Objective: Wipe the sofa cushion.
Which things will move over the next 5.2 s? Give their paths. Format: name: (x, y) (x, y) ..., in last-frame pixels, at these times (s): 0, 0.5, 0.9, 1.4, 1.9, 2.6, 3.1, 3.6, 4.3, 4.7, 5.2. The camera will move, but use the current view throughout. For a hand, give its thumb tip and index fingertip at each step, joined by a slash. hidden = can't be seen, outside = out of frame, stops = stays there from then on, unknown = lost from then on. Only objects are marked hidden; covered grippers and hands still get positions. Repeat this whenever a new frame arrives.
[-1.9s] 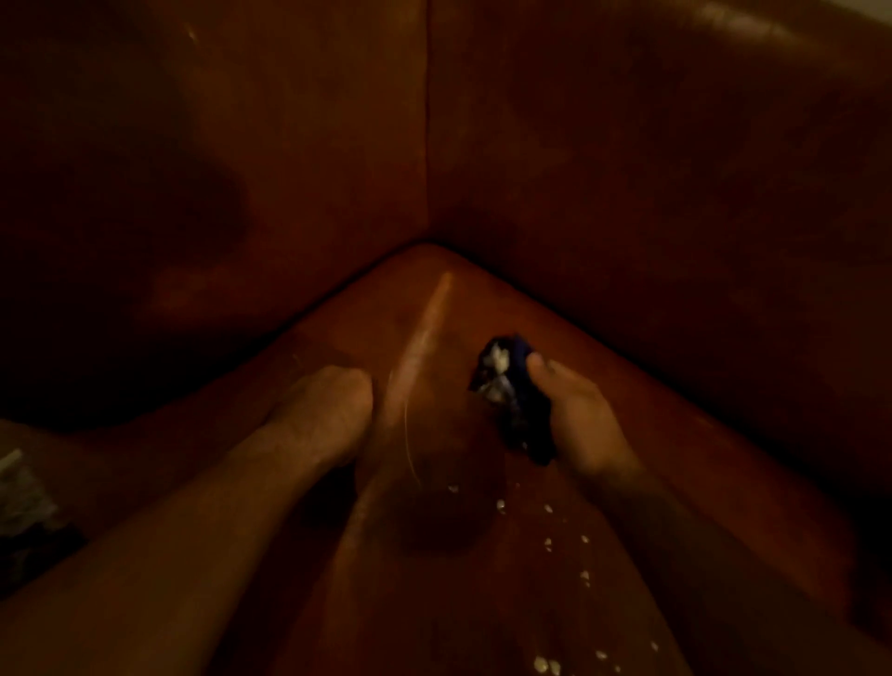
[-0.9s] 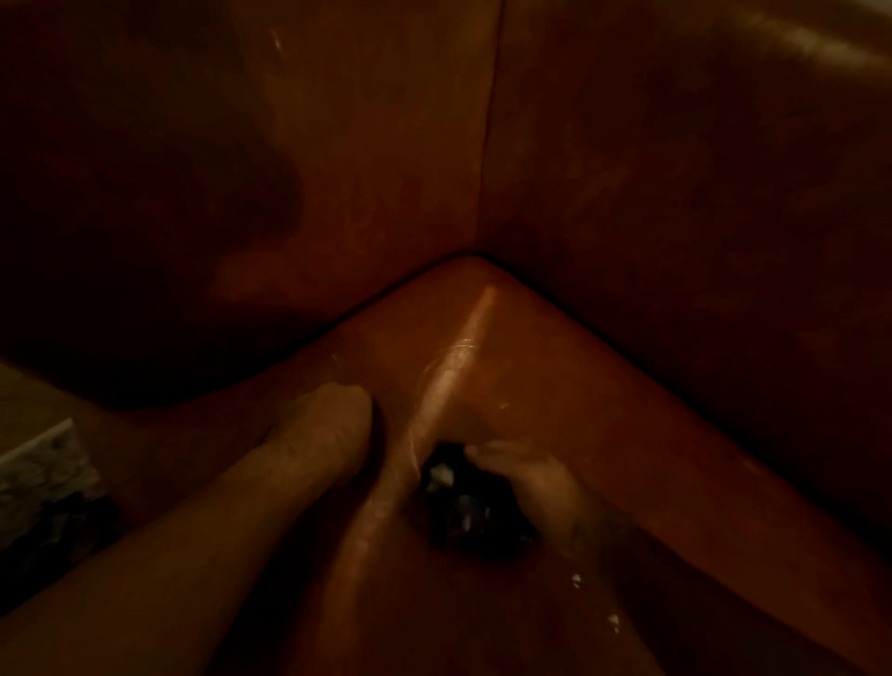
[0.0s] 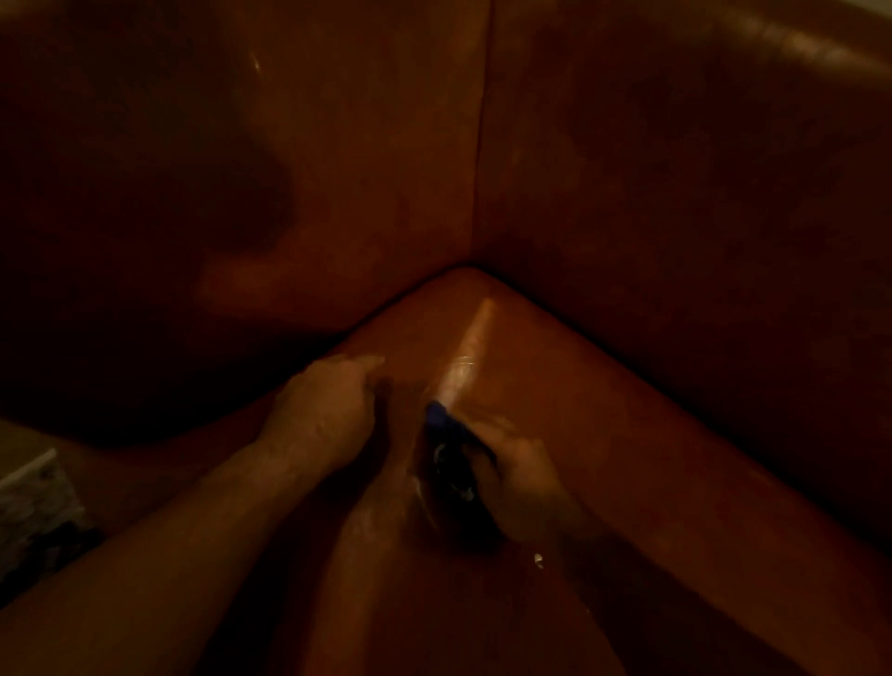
dark blue cloth: (457, 474) (513, 324) (499, 371) (480, 379) (493, 328) (447, 442) (518, 299) (461, 362) (369, 370) (394, 469) (483, 584)
left hand: (370, 372)/(386, 347) (367, 354)/(387, 346) (359, 355)/(366, 354) (352, 350)/(357, 339) (352, 355)/(359, 347) (351, 373)/(360, 367) (352, 361)/(359, 351) (315, 385)/(322, 385) (279, 433)/(283, 421) (295, 453)/(307, 446) (397, 511)/(402, 477)
right hand: (467, 442)/(443, 412) (525, 333)/(503, 298) (442, 374)/(452, 346) (486, 340)/(476, 313) (507, 361)/(476, 322) (434, 469)/(409, 455) (553, 314)/(518, 278) (447, 387)/(424, 352) (357, 376)/(315, 351) (396, 506)/(367, 501) (509, 581)/(471, 571)

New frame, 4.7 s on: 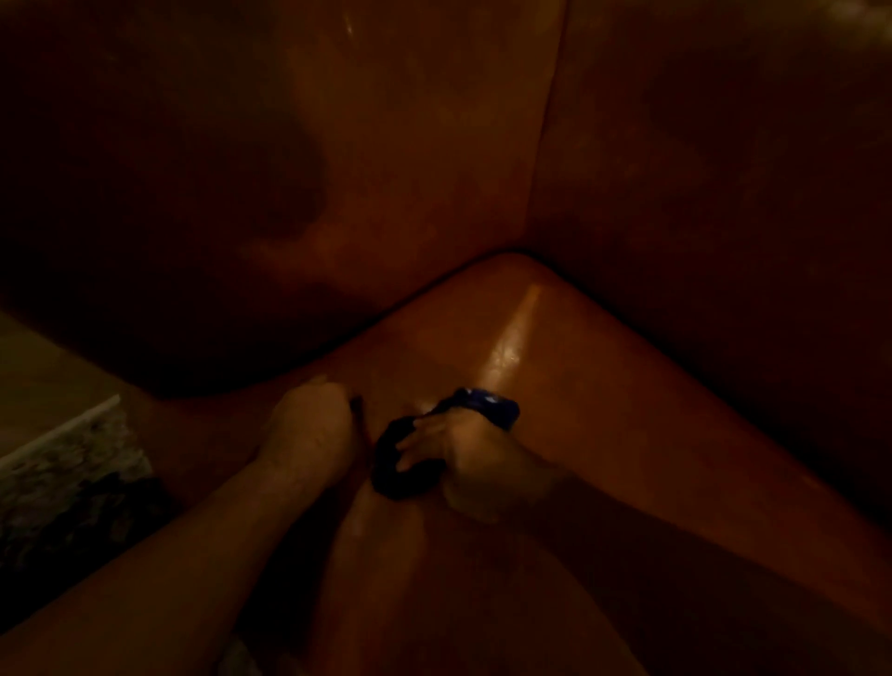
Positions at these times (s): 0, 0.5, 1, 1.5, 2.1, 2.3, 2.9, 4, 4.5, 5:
dark blue cloth: (439, 439) (527, 554) (589, 533) (602, 643) (688, 601) outside (875, 616) outside outside outside
left hand: (344, 415)/(355, 411) (441, 479)/(446, 448) (492, 486)/(506, 467) (517, 537)/(547, 497) (557, 520)/(579, 484) (566, 551)/(592, 515) (637, 561)/(668, 525) (550, 647)/(573, 608) outside/(529, 638) outside/(560, 671)
right hand: (441, 474)/(411, 468) (555, 552)/(514, 542) (584, 561)/(548, 506) outside/(595, 600) (686, 631)/(650, 559) outside/(607, 641) outside outside outside outside

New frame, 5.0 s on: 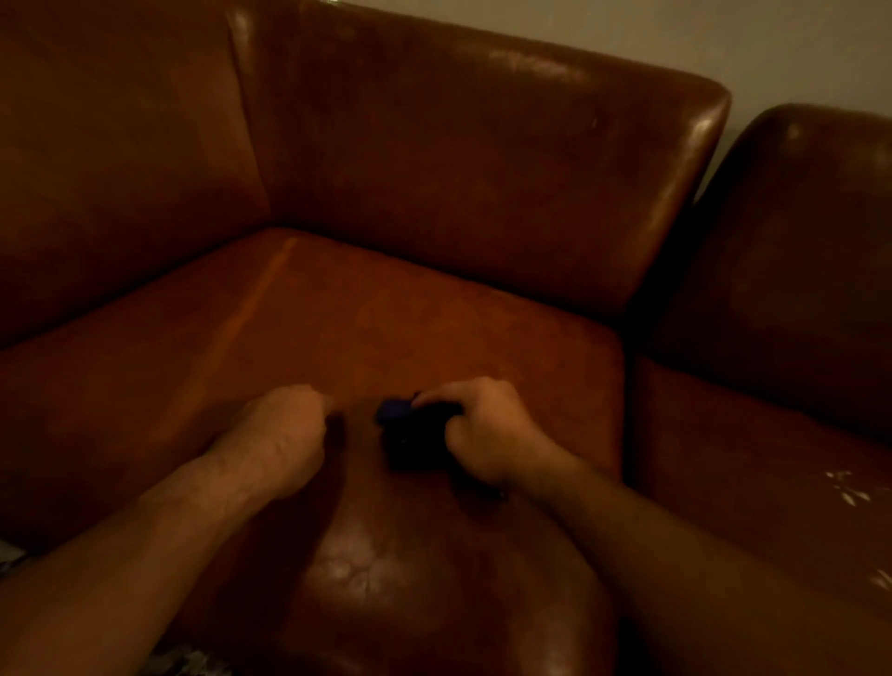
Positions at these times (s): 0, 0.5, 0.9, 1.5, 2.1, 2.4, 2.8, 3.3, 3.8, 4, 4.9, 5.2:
dark blue cloth: (425, 435) (511, 356) (446, 436) (614, 382) outside outside (870, 479) outside outside outside outside outside
left hand: (313, 430)/(332, 417) (358, 395)/(379, 374) (376, 411)/(400, 386) (526, 321)/(532, 309) (866, 376)/(839, 359) (854, 468)/(815, 441) (789, 505)/(756, 455) (830, 481)/(798, 456) (815, 491)/(797, 464) (856, 510)/(833, 488) (793, 594)/(768, 555) (787, 626)/(760, 571)
right hand: (462, 428)/(414, 408) (531, 367)/(499, 344) (464, 455)/(416, 432) (661, 405)/(611, 358) outside outside outside/(826, 460) outside outside outside outside outside

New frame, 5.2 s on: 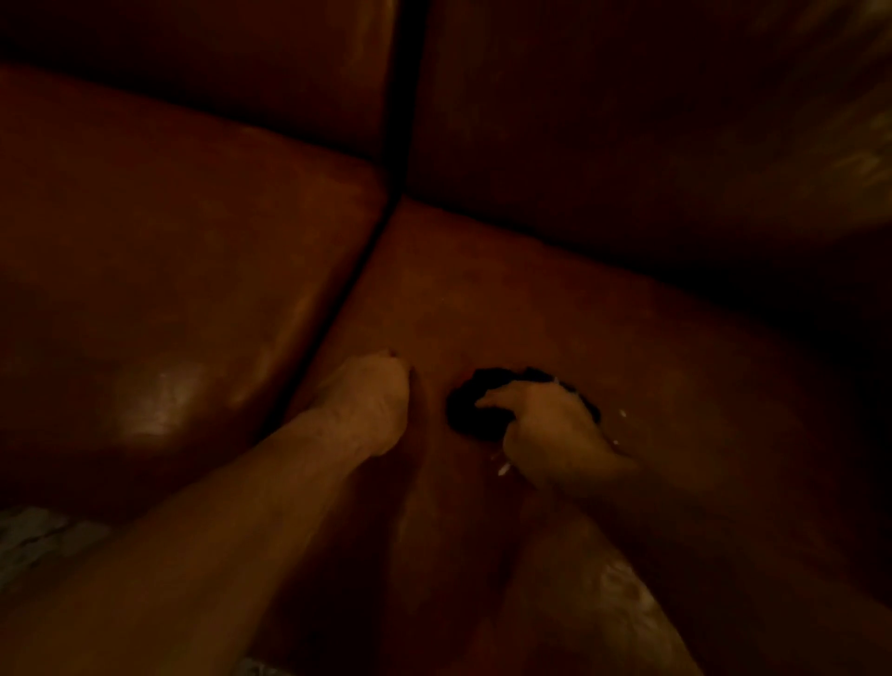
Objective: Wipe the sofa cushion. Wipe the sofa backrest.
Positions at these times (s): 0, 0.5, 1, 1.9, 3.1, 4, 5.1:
dark blue cloth: (502, 403) (541, 388) (519, 508) (673, 357) (628, 463) outside outside
left hand: (383, 399)/(397, 365) (418, 410)/(427, 379) (423, 436)/(431, 408) (500, 368)/(509, 346) (489, 468)/(504, 430) (706, 96)/(692, 57) outside
right hand: (526, 424)/(477, 390) (592, 410)/(539, 367) (568, 502)/(503, 486) (685, 372)/(653, 328) (680, 496)/(619, 437) outside outside

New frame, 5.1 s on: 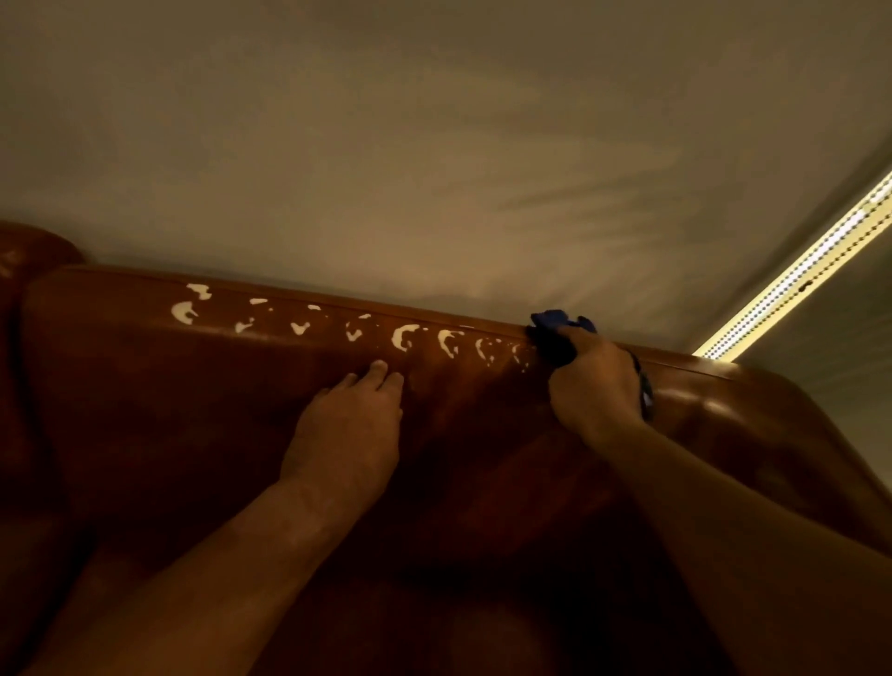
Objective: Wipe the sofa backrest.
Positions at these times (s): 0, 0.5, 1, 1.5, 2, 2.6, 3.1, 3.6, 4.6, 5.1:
dark blue cloth: (571, 346) (568, 316) (452, 379) (469, 333) (414, 362) (397, 326) (315, 367) (337, 313) (249, 228) (170, 292)
left hand: (402, 398)/(403, 357) (384, 391)/(387, 353) (355, 407)/(359, 368) (307, 407)/(304, 366) (295, 411)/(298, 371) (217, 405)/(224, 354) (193, 394)/(215, 349) (92, 362)/(102, 325) (69, 348)/(88, 299) (41, 341)/(76, 304)
right hand: (580, 370)/(549, 318) (590, 359)/(569, 306) (465, 400)/(425, 364) (456, 345)/(440, 303) (415, 392)/(371, 356) (385, 346)/(369, 294) (346, 394)/(322, 346) (310, 329)/(322, 280) (267, 261)/(261, 214) (176, 309)/(129, 292)

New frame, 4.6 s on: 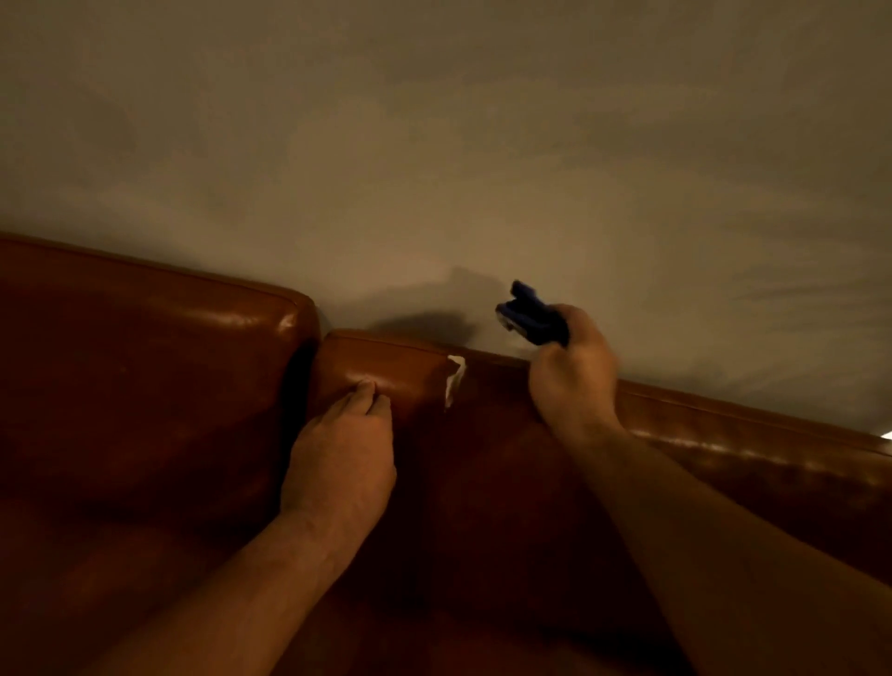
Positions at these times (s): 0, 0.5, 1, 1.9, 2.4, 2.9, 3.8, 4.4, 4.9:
dark blue cloth: (535, 318) (467, 375) (498, 369) (418, 389) (474, 376) (545, 354) (475, 360) (395, 339) (396, 335)
left hand: (386, 422)/(389, 375) (363, 415)/(377, 377) (364, 406)/(382, 368) (338, 393)/(353, 359) (341, 395)/(357, 354) (345, 393)/(358, 352) (368, 385)/(365, 348) (350, 385)/(363, 346) (353, 391)/(365, 351)
right hand: (557, 351)/(544, 304) (470, 390)/(434, 373) (529, 380)/(501, 352) (443, 379)/(407, 377) (498, 381)/(466, 362) (571, 351)/(541, 337) (477, 353)/(474, 351) (400, 336)/(388, 333) (401, 327)/(386, 330)

